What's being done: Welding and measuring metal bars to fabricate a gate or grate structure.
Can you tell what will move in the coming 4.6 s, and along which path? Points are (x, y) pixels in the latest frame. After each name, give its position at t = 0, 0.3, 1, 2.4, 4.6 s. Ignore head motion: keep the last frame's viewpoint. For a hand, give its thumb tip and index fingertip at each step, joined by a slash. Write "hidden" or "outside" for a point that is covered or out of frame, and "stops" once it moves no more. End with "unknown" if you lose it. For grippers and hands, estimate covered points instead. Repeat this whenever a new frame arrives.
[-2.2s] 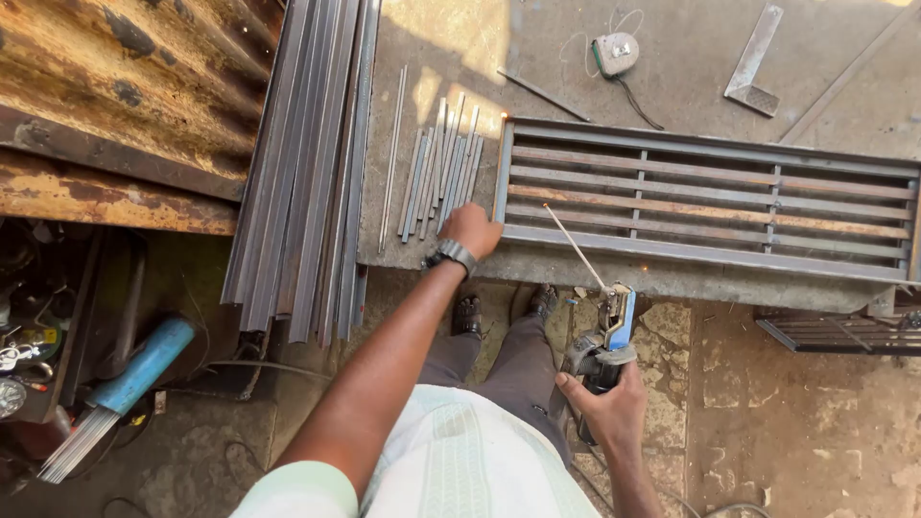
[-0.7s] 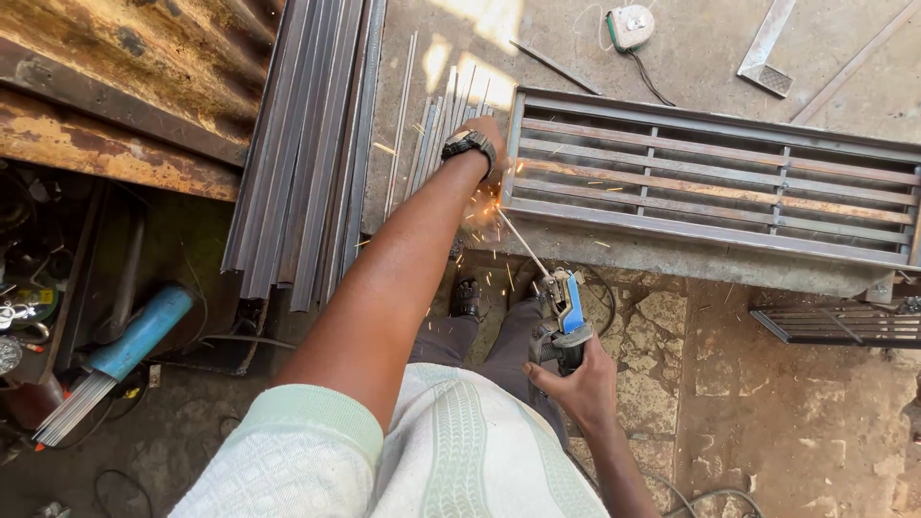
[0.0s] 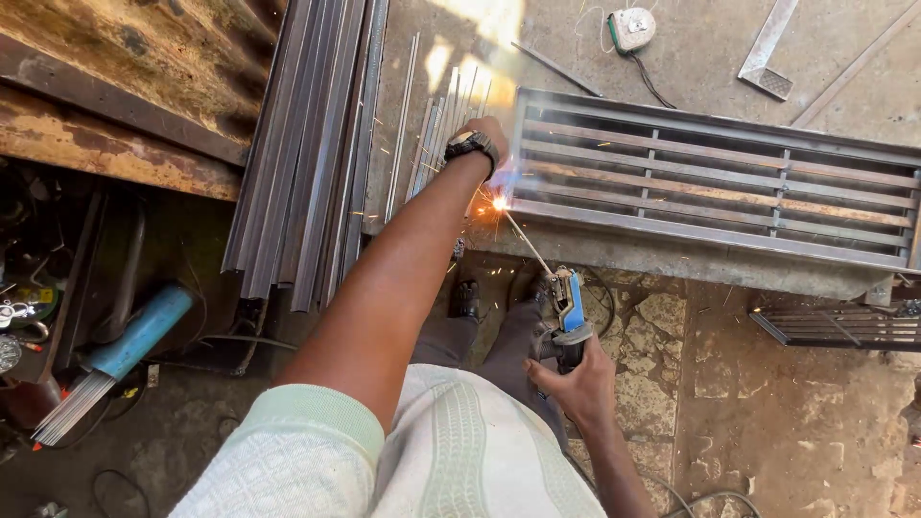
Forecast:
blue and black welding electrode holder: (567, 322) (567, 321) (568, 317) outside hidden
left hand: (498, 140)/(492, 136) (510, 166)/(490, 141) (506, 159)/(485, 138) (599, 114)/(565, 88) (623, 146)/(626, 152)
right hand: (528, 365)/(565, 330) (529, 365)/(565, 330) (531, 362)/(566, 328) outside outside

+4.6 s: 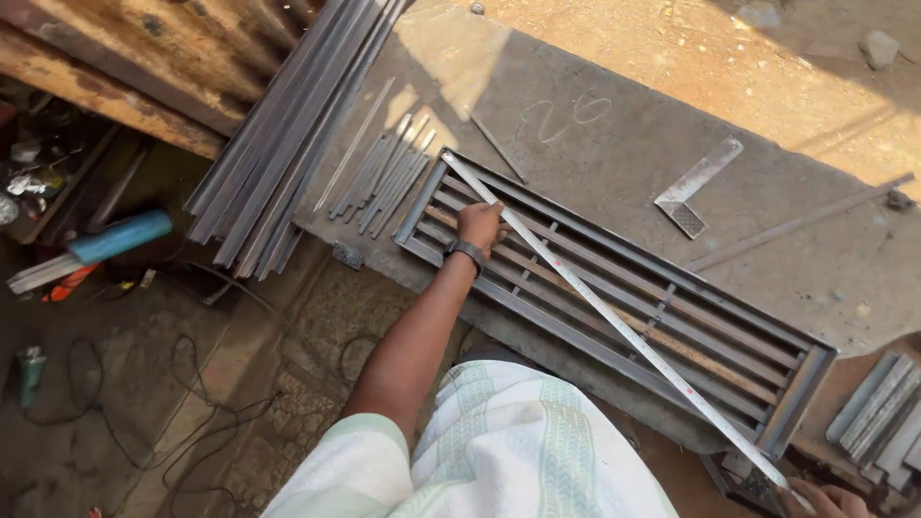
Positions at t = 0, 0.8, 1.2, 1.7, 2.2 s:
white and green tape measure: hidden (747, 484) (744, 475) (787, 429) (832, 381)
left hand: (500, 202)/(504, 209) (454, 192)/(453, 197) (444, 199)/(447, 204) (451, 240)/(458, 244) (420, 247)/(431, 251)
right hand: (797, 503)/(805, 487) (763, 487)/(770, 478) (764, 484)/(766, 471) unknown

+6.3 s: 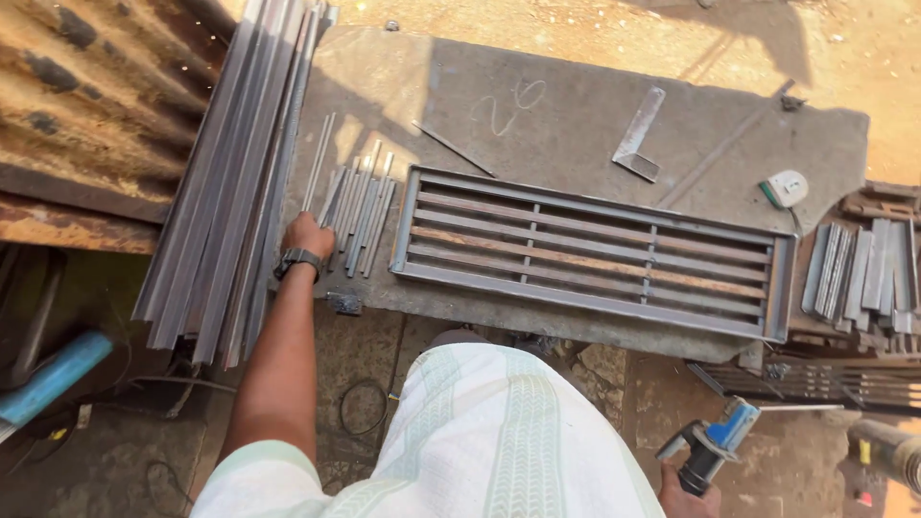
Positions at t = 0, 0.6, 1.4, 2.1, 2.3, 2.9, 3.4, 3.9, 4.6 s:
blue and black welding electrode holder: hidden (707, 449) (702, 458) (914, 479) (908, 442) (864, 411) (846, 401) outside (874, 378)
short steel rod: (328, 201) (541, 237) (532, 240) stops
short steel rod: (337, 201) (536, 214) (574, 229) (670, 275) (676, 277) (669, 271) stops
left hand: (331, 230)/(315, 223) (549, 249)/(536, 240) (583, 245)/(567, 253) (676, 293)/(669, 277) (680, 293)/(676, 277) (682, 278)/(665, 241) (679, 276)/(670, 239) (676, 278)/(667, 241) (671, 276)/(661, 252)

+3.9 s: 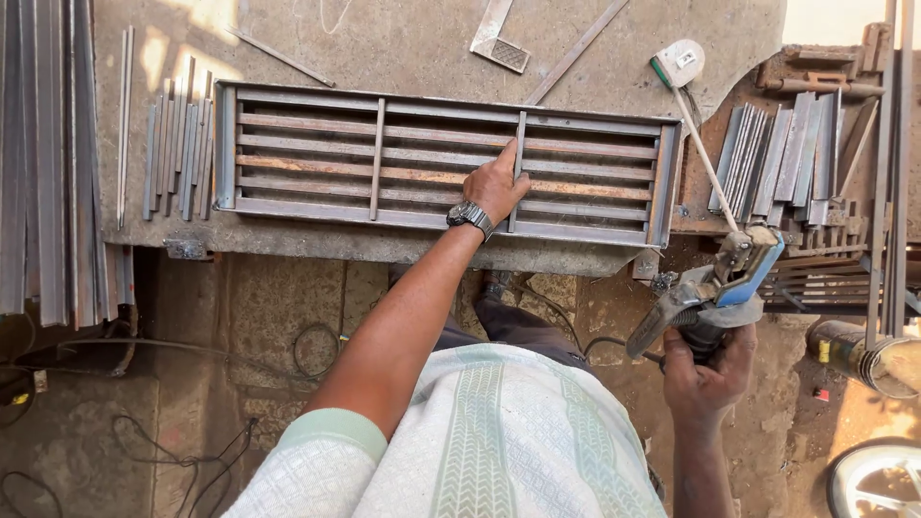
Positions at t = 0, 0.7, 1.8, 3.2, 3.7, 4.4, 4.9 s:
blue and black welding electrode holder: (727, 288) (695, 270) (585, 211) (600, 202) stops
left hand: (526, 177)/(515, 134) (515, 176)/(509, 148) stops
right hand: (673, 327)/(733, 296) (685, 308)/(695, 271) (551, 265)/(597, 214) (557, 258)/(600, 212) stops

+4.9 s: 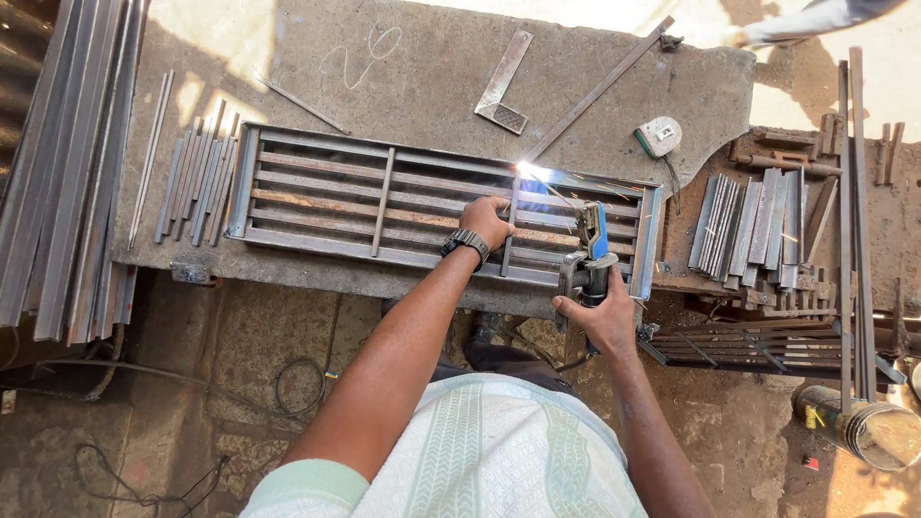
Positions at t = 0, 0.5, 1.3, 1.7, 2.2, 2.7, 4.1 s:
blue and black welding electrode holder: (594, 252) (593, 250) (636, 293) (624, 299) (623, 289) (645, 304) (637, 274)
right hand: (556, 300)/(594, 264) (554, 299)/(593, 263) (630, 351)/(649, 299) (625, 359)/(645, 300) (631, 347)/(639, 293) (655, 299)/(639, 311) (653, 312)/(646, 278)

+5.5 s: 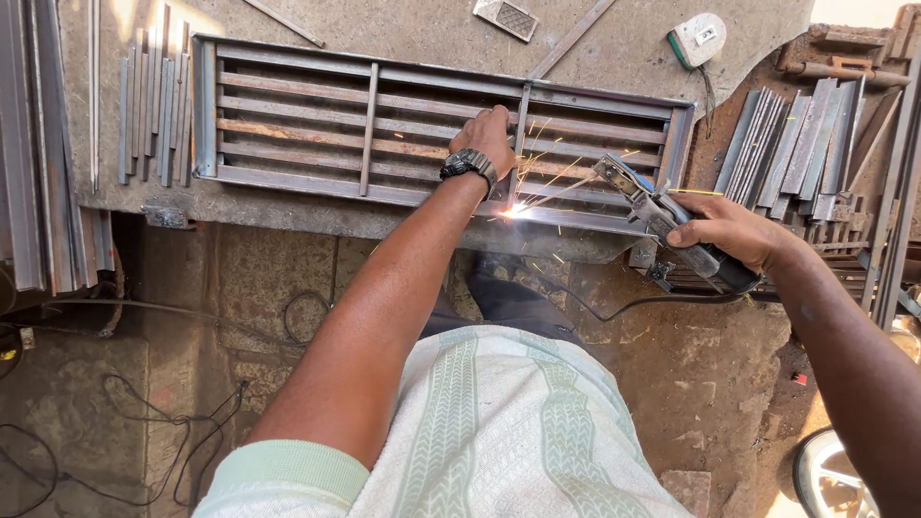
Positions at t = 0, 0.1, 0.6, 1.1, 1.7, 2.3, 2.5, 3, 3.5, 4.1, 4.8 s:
blue and black welding electrode holder: (662, 217) (661, 218) (662, 218) (666, 214) (608, 241) (568, 220) (563, 193) (454, 134) (443, 127) (432, 134) (425, 131)
left hand: (507, 152)/(504, 123) (510, 156)/(504, 124) (512, 155)/(504, 123) (511, 130)/(503, 114) (371, 132)/(351, 120) (364, 129)/(349, 113) (366, 125)/(350, 113) (358, 137)/(355, 118) stops
right hand: (677, 240)/(664, 212) (675, 240)/(663, 214) (676, 237)/(661, 215) (681, 253)/(669, 226) (584, 289)/(611, 251) (539, 274)/(575, 238) (524, 252)/(575, 216) (422, 217)/(467, 141) (415, 210)/(453, 133) (425, 201)/(456, 113) (419, 200)/(452, 108)

